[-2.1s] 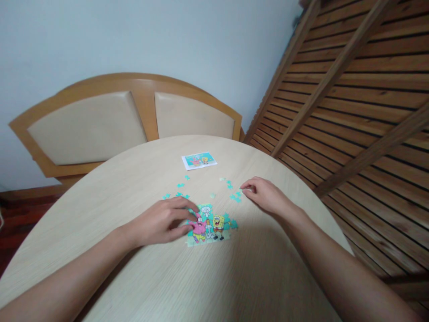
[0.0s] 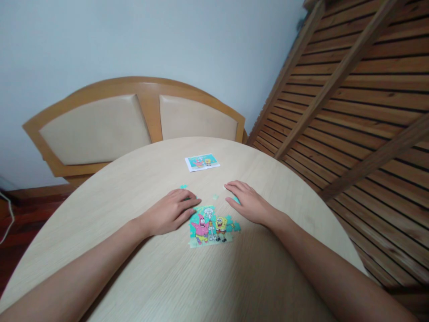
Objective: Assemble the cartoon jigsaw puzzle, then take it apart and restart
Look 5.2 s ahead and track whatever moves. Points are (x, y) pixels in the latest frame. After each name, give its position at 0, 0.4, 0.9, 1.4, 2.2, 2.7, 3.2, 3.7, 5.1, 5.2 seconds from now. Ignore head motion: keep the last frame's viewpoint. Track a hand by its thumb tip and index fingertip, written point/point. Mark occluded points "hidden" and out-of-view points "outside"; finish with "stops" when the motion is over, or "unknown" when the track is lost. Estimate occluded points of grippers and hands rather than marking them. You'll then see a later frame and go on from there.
small turquoise puzzle piece: hidden hidden hidden (179, 204) (181, 204) (206, 215) (221, 209) (222, 210) (223, 213) (223, 213)
left hand: (195, 211)/(204, 204) (186, 203)/(189, 207) (180, 203)/(186, 203) (178, 203)/(184, 203) (181, 205)/(183, 206) (209, 217)/(206, 220) (208, 246)/(216, 234) (208, 247)/(216, 233) (173, 193)/(175, 191) (174, 193)/(177, 192)
right hand: (227, 198)/(223, 188) (228, 200)/(223, 188) (229, 200)/(224, 189) (229, 200)/(224, 189) (229, 200)/(224, 188) (206, 218)/(205, 216) (223, 207)/(219, 208) (224, 208)/(220, 210) (242, 190)/(240, 189) (241, 191)/(239, 190)

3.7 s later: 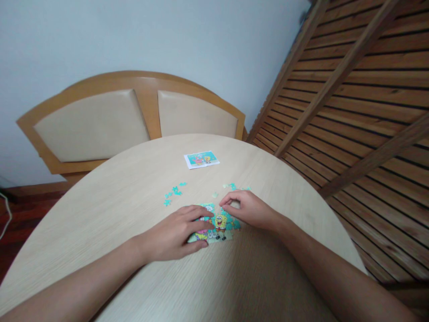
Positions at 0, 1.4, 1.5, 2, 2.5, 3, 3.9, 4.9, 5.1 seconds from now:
pale green puzzle piece: (247, 189) (247, 189) (247, 189) (247, 189) (247, 189) (247, 189) (246, 189) (222, 201) (222, 202)
left hand: (207, 245)/(215, 231) (172, 190)/(174, 188) (173, 191)/(176, 189) (174, 189)/(176, 190) (177, 191)/(176, 189) (176, 191)/(177, 188) (186, 197)/(187, 195) (201, 233)/(208, 220) (200, 232)/(208, 219)
right hand: (223, 206)/(219, 208) (242, 188)/(240, 187) (241, 188)/(239, 187) (243, 189)/(240, 186) (251, 188)/(247, 188) (252, 188)/(247, 187) (247, 191)/(242, 189) (224, 199)/(220, 200) (223, 201)/(223, 203)

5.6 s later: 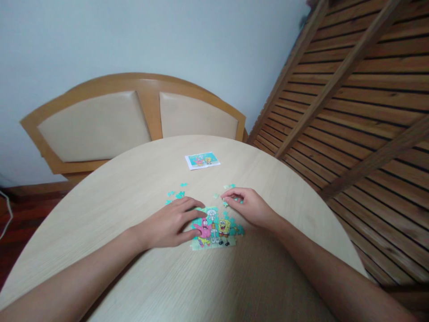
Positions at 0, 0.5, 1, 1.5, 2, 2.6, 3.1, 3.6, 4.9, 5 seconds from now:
pale green puzzle piece: (224, 202) (219, 207) (218, 208) (218, 210) (218, 210) (218, 210) (218, 210) (218, 210) hidden hidden
left hand: (202, 233)/(208, 220) (202, 233)/(208, 220) (202, 233)/(208, 219) (202, 233)/(208, 219) (202, 234)/(209, 220) (180, 197)/(182, 193) (172, 194)/(174, 195) (200, 222)/(208, 207) (203, 239)/(213, 223) (203, 238)/(213, 224)
right hand: (225, 199)/(220, 199) (219, 204)/(216, 204) (217, 204)/(216, 206) (220, 211)/(217, 206) (219, 214)/(218, 210) (246, 187)/(238, 185) (242, 192)/(240, 192) (242, 196)/(240, 194) stops

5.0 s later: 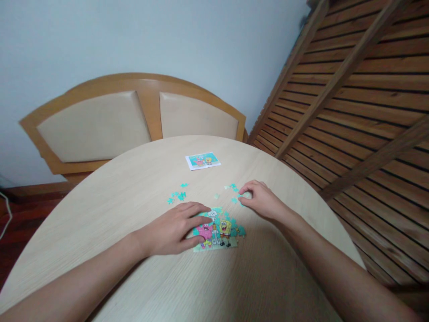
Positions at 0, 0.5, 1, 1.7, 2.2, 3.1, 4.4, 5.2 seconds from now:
partly assembled cartoon jigsaw puzzle: (214, 230) (214, 230) (214, 230) (214, 230) (214, 230) (214, 230) (215, 228) (214, 220)
small turquoise puzzle piece: (239, 197) (232, 196) (226, 207) (221, 212) (220, 213) (221, 215) (221, 214) hidden
left hand: (204, 240)/(214, 225) (204, 239)/(215, 224) (203, 239)/(215, 224) (203, 239)/(216, 223) (203, 239)/(217, 223) (203, 240)/(215, 223) (203, 238)/(214, 223) (201, 225)/(213, 215)
right hand: (240, 198)/(239, 195) (231, 197)/(229, 194) (225, 209)/(222, 205) (221, 213)/(219, 214) (220, 211)/(217, 213) (221, 217)/(221, 218) (230, 202)/(227, 200) (230, 204)/(229, 200)

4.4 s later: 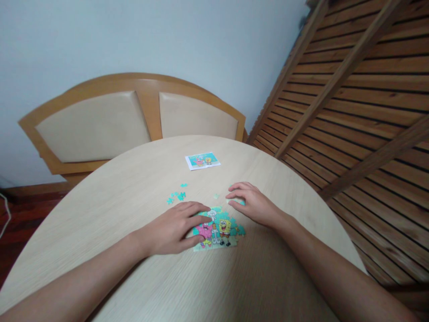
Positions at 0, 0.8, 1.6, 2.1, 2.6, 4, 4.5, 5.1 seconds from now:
pale green puzzle piece: (228, 200) (228, 201) (215, 215) (204, 223) (195, 235) (193, 239) stops
teal puzzle piece: hidden (181, 196) (181, 196) (181, 196) (181, 196) (181, 196) (180, 196) (198, 208)
left hand: (203, 238)/(214, 223) (201, 225)/(213, 215) (199, 221)/(212, 215) (204, 224)/(203, 228) (192, 233)/(191, 237) (184, 199)/(185, 193) (183, 195)/(185, 197) (198, 211)/(201, 208)
right hand: (230, 202)/(227, 199) (230, 204)/(228, 200) (218, 216)/(215, 214) (208, 226)/(207, 222) (209, 237)/(204, 228) (210, 239)/(203, 228) stops

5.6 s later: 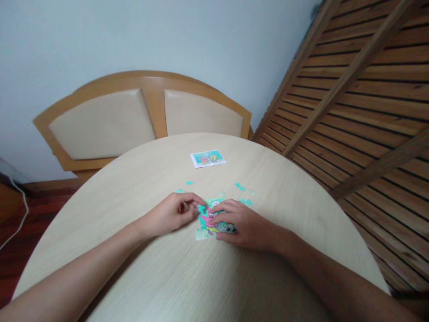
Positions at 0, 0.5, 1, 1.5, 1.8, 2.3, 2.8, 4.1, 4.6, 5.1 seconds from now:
teal puzzle piece: (201, 209) (201, 214) (200, 219) (199, 227) stops
small turquoise puzzle piece: hidden hidden (184, 195) (184, 195) (184, 195) (184, 195) hidden (183, 196) (184, 199) (197, 214)
left hand: (201, 212)/(205, 210) (202, 212)/(206, 215) (201, 215)/(211, 220) (200, 224)/(210, 232) (198, 223)/(206, 231) (198, 222)/(205, 225) (199, 212)/(206, 199) (183, 198)/(183, 195) (184, 198)/(188, 197) (198, 212)/(202, 215)

